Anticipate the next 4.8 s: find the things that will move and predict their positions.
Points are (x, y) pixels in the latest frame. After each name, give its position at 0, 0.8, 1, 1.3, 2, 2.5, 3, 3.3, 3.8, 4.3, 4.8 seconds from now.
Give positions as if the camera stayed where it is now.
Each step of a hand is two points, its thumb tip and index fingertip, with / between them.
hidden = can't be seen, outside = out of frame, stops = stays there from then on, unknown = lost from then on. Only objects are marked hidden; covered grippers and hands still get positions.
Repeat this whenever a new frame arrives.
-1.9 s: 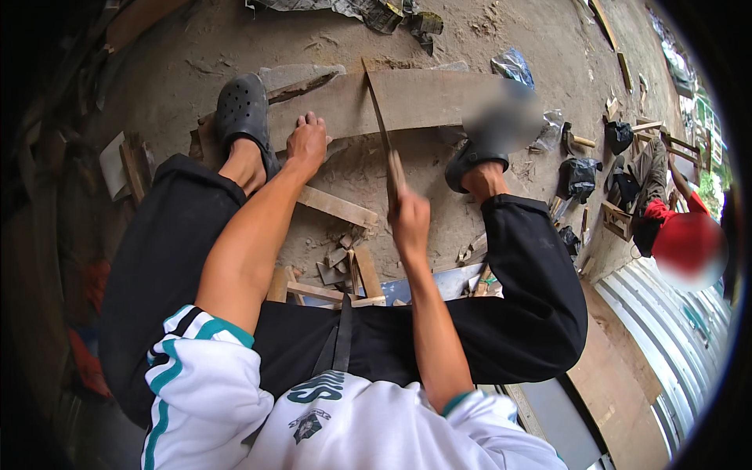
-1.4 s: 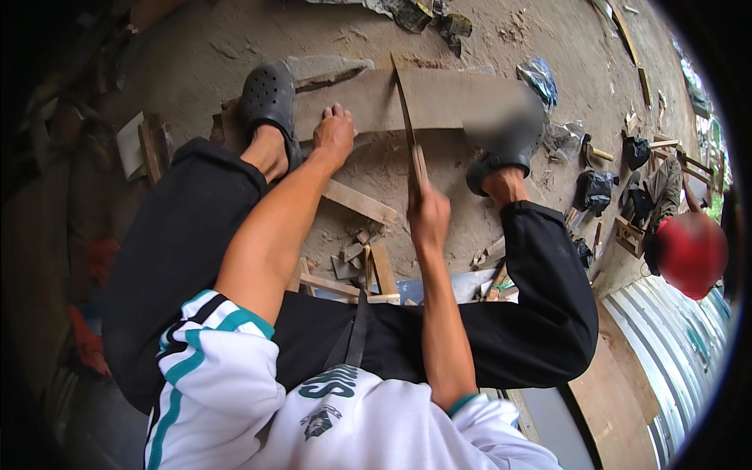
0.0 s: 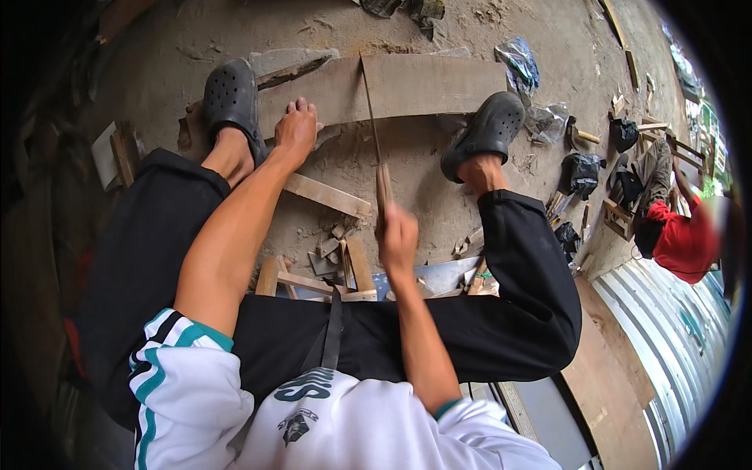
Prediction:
hand saw with wooden handle: (380, 155) (383, 139) (377, 141) (378, 119) (401, 216) (484, 214) (481, 184) (459, 188) (411, 153) (405, 145) (398, 148)
left hand: (321, 126)/(310, 107) (322, 127)/(311, 106) (321, 126)/(311, 106) (325, 125)/(315, 104) (318, 116)/(308, 98) (355, 85)/(337, 55) (354, 152)/(376, 132) (381, 124)/(382, 87) (318, 115)/(324, 77) (320, 123)/(319, 84) (322, 123)/(320, 83)
right hand: (391, 191)/(382, 215) (397, 192)/(386, 211) (390, 175)/(381, 198) (390, 167)/(380, 191) (416, 260)/(401, 279) (476, 266)/(453, 274) (456, 253)/(458, 253) (443, 252)/(450, 248) (405, 203)/(412, 207) (398, 190)/(406, 199) (394, 196)/(403, 201)

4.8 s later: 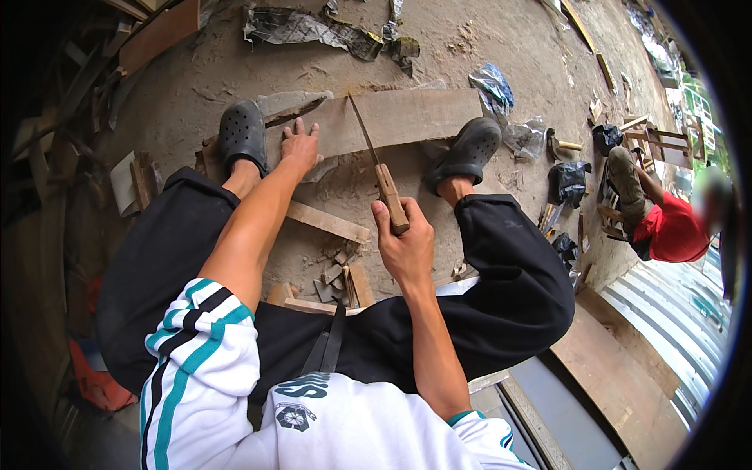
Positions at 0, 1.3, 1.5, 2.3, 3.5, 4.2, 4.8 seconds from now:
hand saw with wooden handle: (378, 163) (368, 138) (369, 139) (369, 134) (367, 149) (376, 147) (377, 149)
right hand: (378, 202)/(388, 209) (365, 165)/(380, 181) (368, 169)/(383, 189) (361, 164)/(375, 181) (367, 172)/(380, 192) (369, 169)/(380, 187) (371, 180)/(382, 197)

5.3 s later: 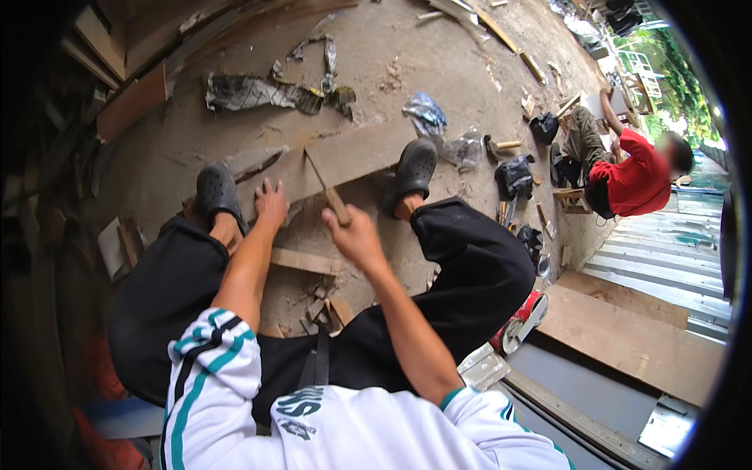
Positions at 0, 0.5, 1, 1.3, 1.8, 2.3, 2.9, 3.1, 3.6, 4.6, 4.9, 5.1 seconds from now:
left hand: (287, 210)/(278, 184) (290, 206)/(285, 206) (289, 209)/(284, 186) (281, 206)/(287, 187) (284, 211)/(285, 187) (293, 219)/(289, 188) (300, 226)/(291, 196) unknown
right hand: (325, 217)/(338, 224) (328, 224)/(339, 228) (323, 218)/(333, 230) (330, 203)/(345, 219) (331, 205)/(341, 221) (322, 211)/(332, 227) (332, 211)/(346, 230) (331, 203)/(344, 221) (326, 209)/(337, 223) (327, 215)/(337, 229) (331, 223)/(341, 237) (332, 230)/(342, 242)

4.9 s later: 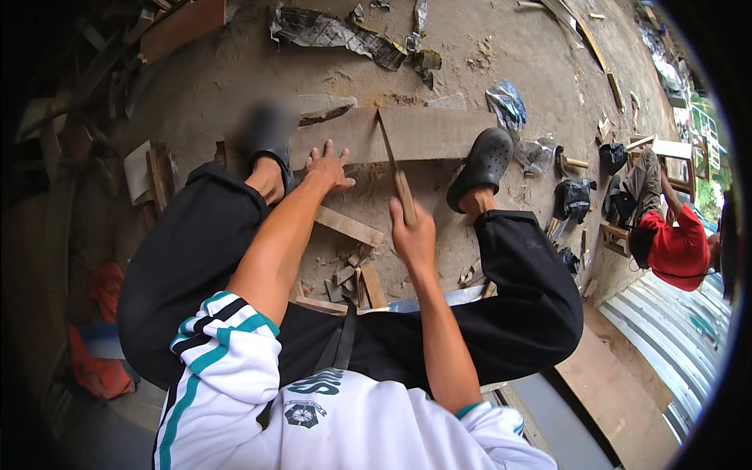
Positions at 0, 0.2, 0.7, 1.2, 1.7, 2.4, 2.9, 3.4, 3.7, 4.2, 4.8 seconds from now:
hand saw with wooden handle: (396, 168) (397, 175) (399, 185) (390, 163) (391, 202) (395, 195) (397, 177) (394, 155) (397, 169) (392, 157) (393, 178)
right hand: (393, 201)/(398, 217) (392, 209)/(398, 223) (393, 217)/(395, 227) (387, 201)/(391, 215) (386, 237)/(390, 245) (392, 233)/(397, 242) (395, 213)/(399, 219) (393, 203)/(398, 209) (394, 217)/(398, 219) (389, 206)/(392, 205) (387, 217)/(393, 222)

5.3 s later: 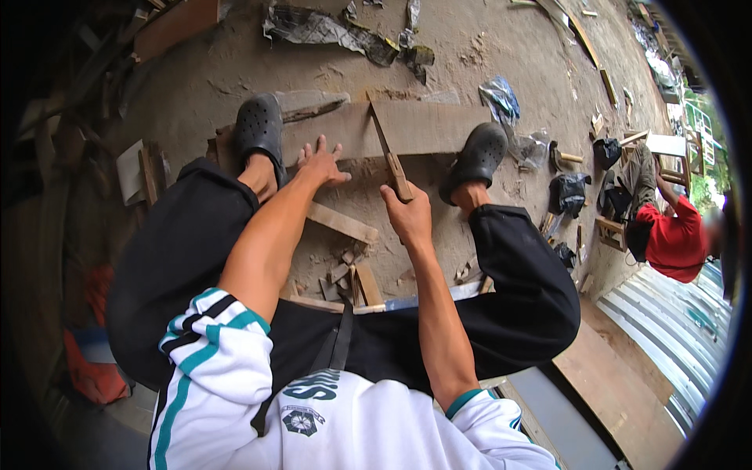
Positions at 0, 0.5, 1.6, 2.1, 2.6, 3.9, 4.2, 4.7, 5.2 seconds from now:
hand saw with wooden handle: (389, 150) (391, 183) (382, 161) (387, 195) (386, 166) (384, 151) (385, 149) (382, 160) (388, 200)
right hand: (389, 191)/(393, 200) (391, 224)/(396, 233) (379, 211)/(385, 216) (383, 238)/(387, 242) (382, 210)/(385, 215) (385, 196)/(389, 205) (380, 201)/(384, 207) (379, 214)/(383, 219) (385, 237)/(389, 243)

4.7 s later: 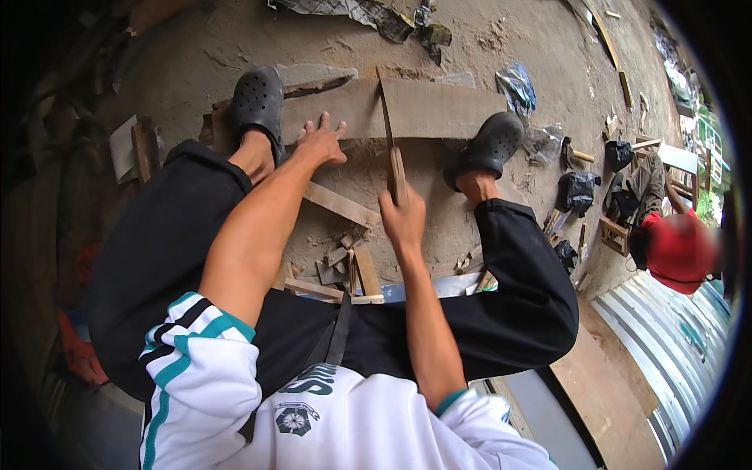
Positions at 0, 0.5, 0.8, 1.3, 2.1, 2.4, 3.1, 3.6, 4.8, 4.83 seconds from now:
hand saw with wooden handle: (392, 143) (396, 186) (393, 125) (403, 167) (406, 132) (408, 152) (398, 147) (405, 172) (402, 172) (401, 145)
right hand: (385, 201)/(389, 206) (389, 227)/(394, 233) (385, 163)/(392, 170) (404, 216)/(399, 222) (404, 166)/(407, 178) (405, 192)/(407, 200) (397, 197)/(401, 201) (399, 207)/(403, 212) (398, 206)/(400, 214) (397, 196)/(399, 204)

